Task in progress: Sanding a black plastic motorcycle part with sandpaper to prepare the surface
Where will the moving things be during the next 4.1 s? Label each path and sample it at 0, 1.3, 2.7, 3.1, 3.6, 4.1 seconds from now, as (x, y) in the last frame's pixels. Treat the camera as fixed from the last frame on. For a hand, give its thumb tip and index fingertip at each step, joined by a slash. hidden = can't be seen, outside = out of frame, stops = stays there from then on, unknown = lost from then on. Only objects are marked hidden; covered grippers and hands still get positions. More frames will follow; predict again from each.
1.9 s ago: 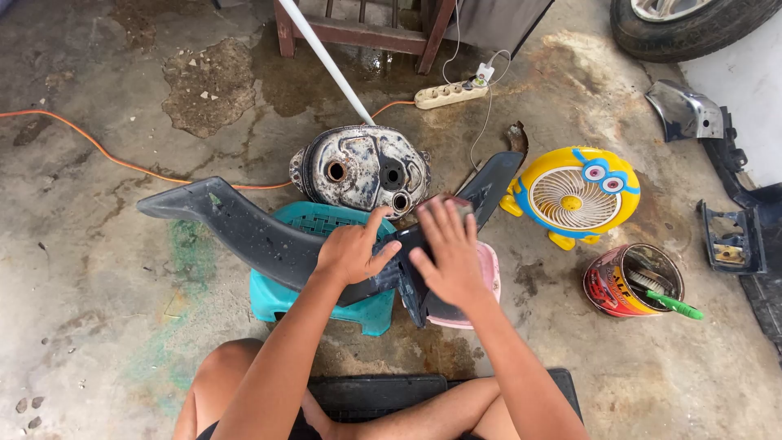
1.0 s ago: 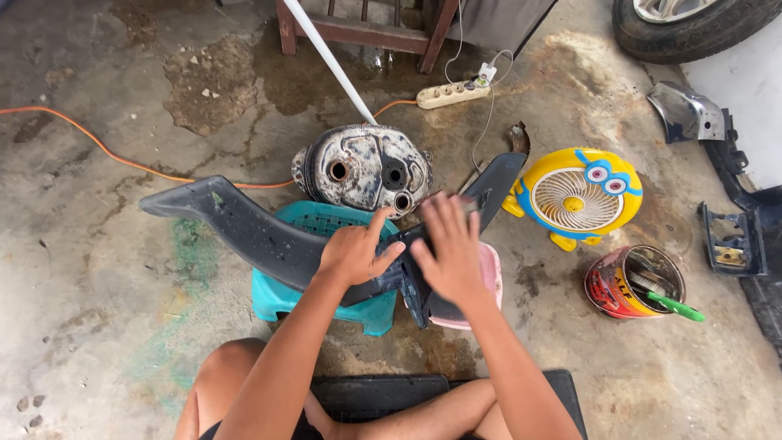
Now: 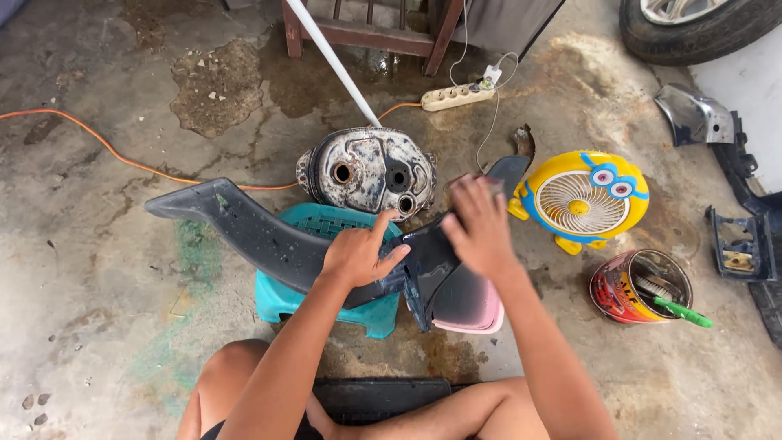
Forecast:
reddish-brown sandpaper piece: (479, 189) (460, 214) (457, 232) (437, 249) (427, 263) (454, 241)
right hand: (443, 220)/(451, 188) (430, 259)/(436, 213) (429, 272)/(430, 231) (399, 305)/(401, 253) (406, 318)/(396, 271) (435, 286)/(429, 243)

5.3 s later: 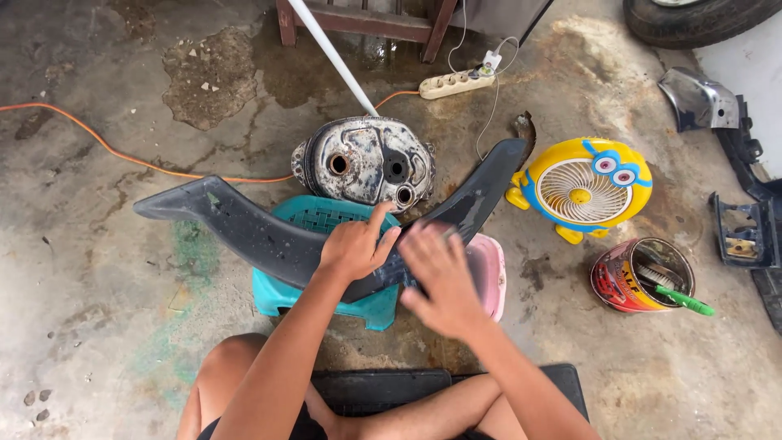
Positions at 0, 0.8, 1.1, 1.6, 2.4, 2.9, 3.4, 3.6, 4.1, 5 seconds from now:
reddish-brown sandpaper piece: (431, 235) (444, 213) (435, 212) (446, 200) (434, 234) (494, 184) (504, 164) (502, 171) (512, 151) (511, 149)
left hand: (396, 229)/(390, 204) (397, 232)/(389, 201) (397, 230)/(391, 201) (400, 228)/(391, 199) (399, 229)/(391, 202) (403, 239)/(394, 207) stops
right hand: (396, 292)/(395, 240) (400, 262)/(415, 211) (386, 260)/(401, 211) (420, 232)/(420, 198) (409, 282)/(403, 237) (465, 208)/(473, 175) (467, 178)/(484, 155) (464, 181)/(482, 160) (488, 134)/(518, 138) (465, 143)/(503, 133)

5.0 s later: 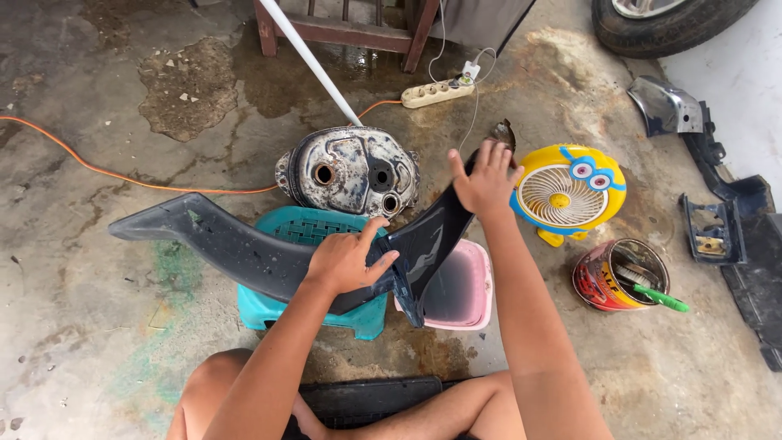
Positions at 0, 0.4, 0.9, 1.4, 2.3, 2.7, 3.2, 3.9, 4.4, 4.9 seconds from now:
reddish-brown sandpaper piece: (494, 156) (479, 159) (435, 231) (434, 231) (433, 238) (429, 240) (426, 244) (470, 191) (439, 239) (438, 238)
left hand: (391, 254)/(385, 222) (391, 248)/(383, 217) (388, 244)/(379, 214) (388, 243)/(379, 213) (310, 396)/(305, 387) (326, 404)/(327, 391) (359, 286)/(358, 274) (379, 242)/(368, 250) stops
right hand: (449, 152)/(485, 141) (438, 169)/(460, 151) (387, 285)/(407, 230) (386, 289)/(405, 234) (392, 287)/(404, 238) (384, 297)/(401, 242) (382, 301)/(396, 249) (435, 218)/(448, 187) (403, 281)/(413, 239) (398, 281)/(413, 239)

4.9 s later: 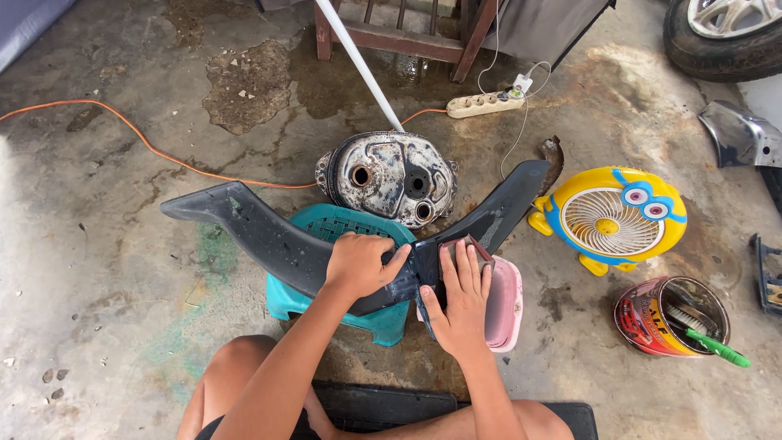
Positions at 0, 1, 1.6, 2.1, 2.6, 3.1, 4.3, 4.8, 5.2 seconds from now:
reddish-brown sandpaper piece: (468, 251) (468, 252) (467, 251) (467, 251) (468, 251) (468, 250) (454, 257) (527, 189) (496, 226)
left hand: (405, 250)/(393, 253) (406, 251)/(394, 253) (405, 250)/(395, 252) (407, 250)/(394, 253) (406, 251)/(394, 253) (406, 250)/(393, 252) (409, 249)/(376, 267) (408, 253)/(397, 256) (409, 253)/(397, 256)
right hand: (422, 289)/(441, 248) (420, 289)/(442, 248) (420, 289)/(441, 249) (420, 289)/(442, 249) (420, 288)/(442, 248) (420, 289)/(442, 248) (410, 299)/(428, 255) (501, 193)/(520, 179) (450, 241)/(478, 216)

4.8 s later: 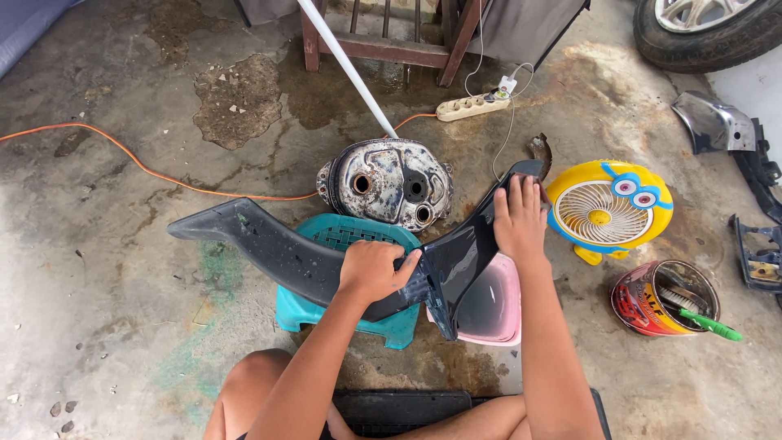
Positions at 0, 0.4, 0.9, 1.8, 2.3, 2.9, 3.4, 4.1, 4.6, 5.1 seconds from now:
reddish-brown sandpaper piece: (523, 187) (498, 224) (508, 205) (523, 189) (515, 198) (527, 176) (513, 247) (492, 282) (522, 256) (525, 184)
right hand: (499, 192)/(515, 177) (456, 241)/(480, 216) (467, 211)/(496, 195) (482, 184)/(512, 177) (469, 199)/(504, 189) (490, 168)/(520, 165) (497, 251)/(511, 243) (486, 283)/(489, 271) (521, 267)/(522, 244) (514, 204)/(510, 179)

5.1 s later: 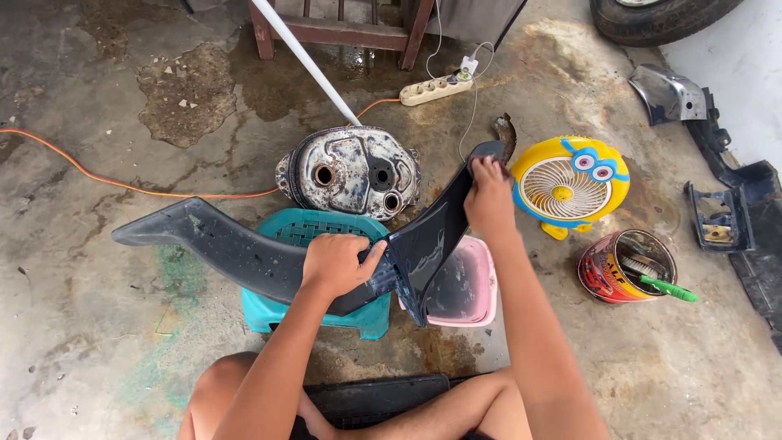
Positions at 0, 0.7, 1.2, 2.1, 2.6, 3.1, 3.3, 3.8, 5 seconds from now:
reddish-brown sandpaper piece: (487, 165) (483, 170) (502, 151) (431, 257) (462, 210) (432, 247) (446, 231) (427, 247) (439, 203)
left hand: (382, 248)/(369, 250) (382, 247)/(369, 250) (382, 246)/(369, 253) (381, 246)/(368, 249) (384, 241)/(364, 260) (382, 243)/(366, 264) (376, 243)/(366, 250) (357, 310)/(370, 238) (357, 322)/(360, 244)
right hand: (477, 186)/(473, 161) (468, 192)/(468, 168) (495, 167)/(500, 152) (396, 290)/(409, 254) (437, 237)/(441, 209) (409, 293)/(397, 253) (431, 268)/(416, 237) (404, 293)/(396, 260) (419, 240)/(416, 205)

